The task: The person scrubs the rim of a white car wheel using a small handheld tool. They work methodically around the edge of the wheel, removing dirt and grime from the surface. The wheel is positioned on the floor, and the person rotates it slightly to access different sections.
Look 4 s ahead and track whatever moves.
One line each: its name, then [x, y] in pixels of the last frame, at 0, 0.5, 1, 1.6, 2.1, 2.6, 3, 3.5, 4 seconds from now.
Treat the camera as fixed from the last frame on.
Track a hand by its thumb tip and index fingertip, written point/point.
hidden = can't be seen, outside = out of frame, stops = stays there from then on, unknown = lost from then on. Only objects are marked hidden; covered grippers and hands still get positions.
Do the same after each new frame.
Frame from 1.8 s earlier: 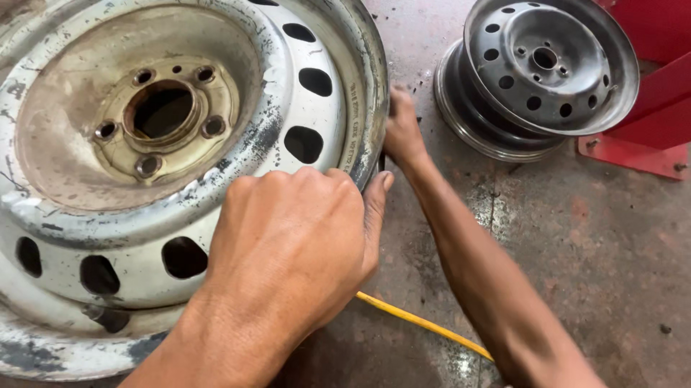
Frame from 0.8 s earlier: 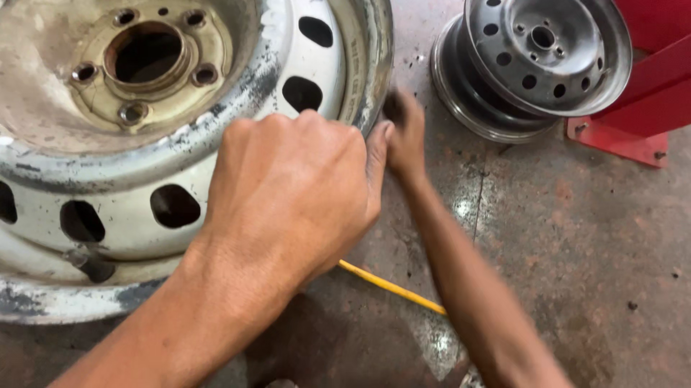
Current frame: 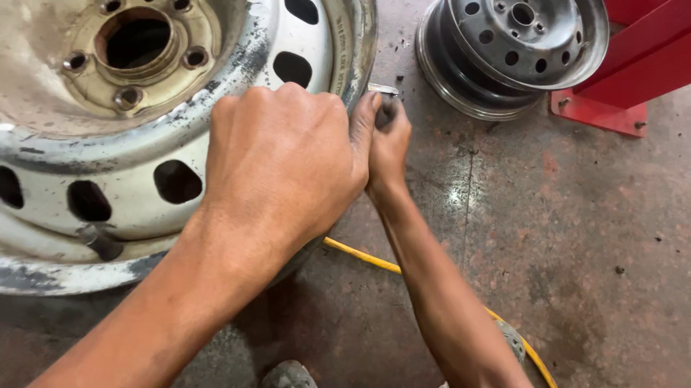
white steel wheel rim: [136, 40] [122, 16] [143, 13] [142, 3] [138, 14] [123, 24] [152, 0] [132, 4] [124, 11]
dark folded sandpaper: [383, 114] [380, 145] [385, 62] [385, 169] [382, 111] [456, 113] [391, 67] [381, 103] [386, 101]
left hand: [377, 96]/[324, 147] [367, 88]/[320, 165] [365, 90]/[322, 157] [368, 76]/[322, 145] [376, 72]/[331, 137] [298, 193]/[234, 207] [302, 187]/[225, 203] [357, 121]/[290, 160] [380, 113]/[320, 143]
right hand: [363, 116]/[363, 117] [350, 123]/[357, 122] [358, 73]/[358, 53] [370, 111]/[369, 111] [348, 118]/[356, 131] [462, 93]/[464, 87] [347, 63]/[366, 29] [376, 115]/[370, 89] [373, 119]/[365, 109]

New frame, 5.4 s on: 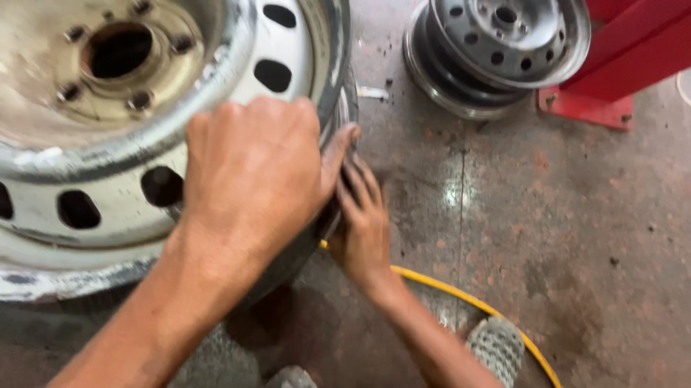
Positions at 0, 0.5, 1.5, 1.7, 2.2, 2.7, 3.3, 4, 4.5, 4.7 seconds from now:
white steel wheel rim: [119, 51] [127, 52] [131, 64] [126, 66] [130, 78] [113, 77] [127, 48] [144, 26] [114, 48] [91, 44]
dark folded sandpaper: [352, 178] [355, 164] [380, 122] [372, 76] [376, 174] [445, 84] [424, 53] [354, 125] [374, 148] [371, 144]
left hand: [343, 140]/[289, 159] [358, 146]/[301, 160] [361, 157]/[301, 166] [357, 153]/[302, 166] [350, 152]/[296, 160] [202, 292]/[136, 268] [302, 193]/[239, 216] [338, 136]/[314, 132] [327, 135]/[304, 131] [325, 131]/[301, 126]
right hand: [336, 206]/[340, 157] [341, 188]/[350, 154] [365, 155]/[350, 128] [358, 133]/[347, 106] [362, 201]/[345, 166] [430, 91]/[439, 58] [399, 61]/[401, 37] [358, 137]/[348, 107] [349, 167]/[349, 144] [345, 140]/[357, 124]

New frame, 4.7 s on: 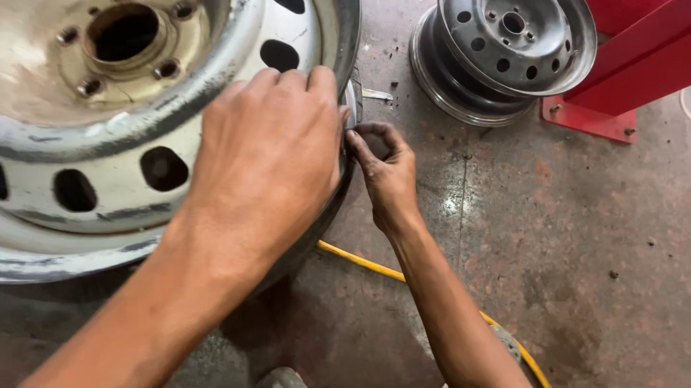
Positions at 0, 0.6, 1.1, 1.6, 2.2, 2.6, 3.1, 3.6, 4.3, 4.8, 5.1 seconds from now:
white steel wheel rim: [124, 33] [120, 45] [113, 34] [126, 44] [127, 41] [125, 41] [120, 37] [134, 51] [136, 28] [142, 34] [138, 34]
dark folded sandpaper: [374, 142] [380, 127] [374, 159] [378, 124] [376, 116] [375, 123] [378, 151] [377, 167] [378, 146] [378, 117] [374, 133]
left hand: [335, 122]/[313, 118] [321, 137]/[317, 121] [320, 137]/[317, 120] [320, 142]/[319, 123] [318, 141]/[316, 121] [319, 144]/[315, 117] [322, 141]/[314, 116] [317, 144]/[316, 123] [318, 138]/[315, 123] [322, 142]/[321, 129] [315, 140]/[316, 122]
right hand: [349, 137]/[360, 123] [352, 122]/[362, 122] [353, 142]/[353, 144] [358, 118]/[363, 121] [353, 119]/[358, 116] [352, 129]/[358, 126] [351, 127]/[358, 116] [355, 117]/[359, 109] [351, 133]/[357, 131] [353, 116]/[357, 116] [347, 130]/[353, 128]

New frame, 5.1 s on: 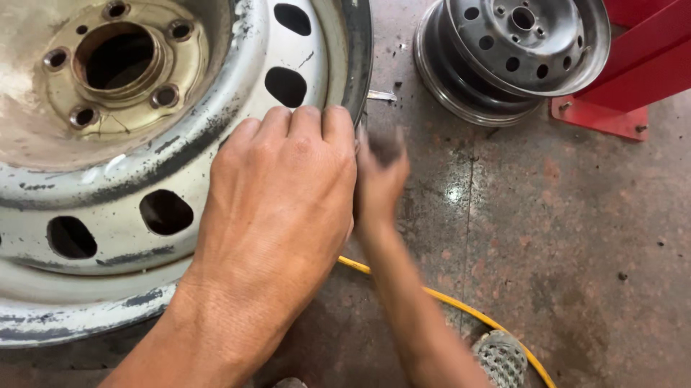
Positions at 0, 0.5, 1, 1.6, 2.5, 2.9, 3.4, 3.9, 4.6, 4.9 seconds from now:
white steel wheel rim: [116, 56] [114, 60] [119, 55] [141, 47] [145, 54] [140, 68] [129, 52] [127, 59] [129, 65] [121, 57]
dark folded sandpaper: [383, 143] [382, 138] [456, 79] [455, 107] [404, 144] [388, 100] [392, 102] [389, 151] [387, 141] [386, 157]
left hand: [324, 168]/[324, 148] [329, 164]/[323, 144] [331, 160]/[325, 152] [309, 188]/[275, 156] [360, 180]/[281, 221] [355, 186]/[300, 215] [358, 186]/[302, 212] [358, 176]/[302, 205] stops
right hand: [355, 140]/[360, 137] [356, 131]/[359, 131] [446, 57]/[445, 58] [453, 104]/[462, 101] [394, 133]/[404, 120] [363, 104]/[372, 107] [365, 102]/[380, 89] [360, 137]/[366, 137] [365, 126]/[368, 127] [365, 130]/[373, 126]

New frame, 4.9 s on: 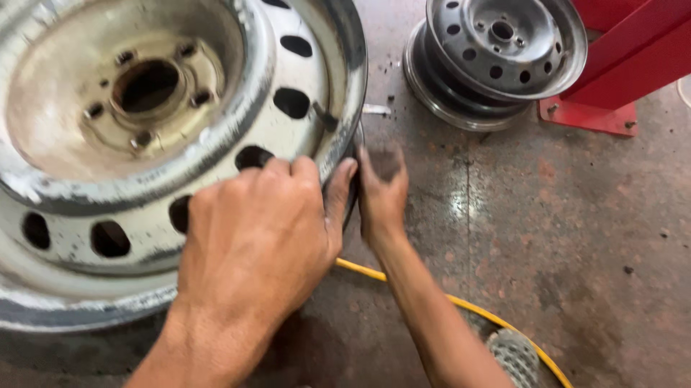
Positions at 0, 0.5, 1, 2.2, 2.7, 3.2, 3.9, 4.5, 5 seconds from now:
white steel wheel rim: [146, 87] [149, 89] [156, 98] [139, 95] [132, 99] [129, 105] [138, 100] [137, 96] [134, 89]
dark folded sandpaper: [382, 164] [411, 113] [379, 165] [373, 144] [379, 179] [381, 143] [375, 201] [375, 175] [378, 111]
right hand: [360, 140]/[368, 136] [393, 110]/[394, 114] [359, 167]/[358, 144] [383, 167]/[363, 148] [382, 211]/[365, 175] [385, 170]/[363, 139] [356, 175]/[356, 177] [357, 154]/[366, 150] [353, 123]/[364, 119]

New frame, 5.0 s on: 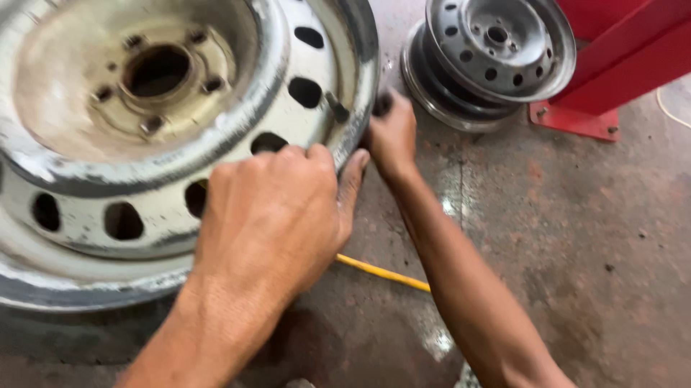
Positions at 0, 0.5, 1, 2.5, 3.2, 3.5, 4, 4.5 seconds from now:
white steel wheel rim: [158, 71] [155, 72] [156, 79] [181, 90] [198, 101] [177, 75] [164, 60] [164, 54]
dark folded sandpaper: [381, 105] [376, 165] [382, 128] [382, 199] [450, 121] [405, 66] [406, 116] [389, 75]
left hand: [363, 164]/[313, 189] [361, 157]/[311, 186] [362, 162]/[311, 195] [378, 167]/[333, 196] [283, 277]/[218, 272] [279, 259]/[214, 259] [344, 180]/[288, 188] [381, 167]/[328, 163]
right hand: [357, 116]/[367, 113] [358, 150]/[376, 140] [365, 131]/[376, 120] [364, 193]/[372, 191] [450, 126]/[455, 108] [381, 75]/[397, 37] [396, 112]/[393, 93] [376, 111]/[365, 104]

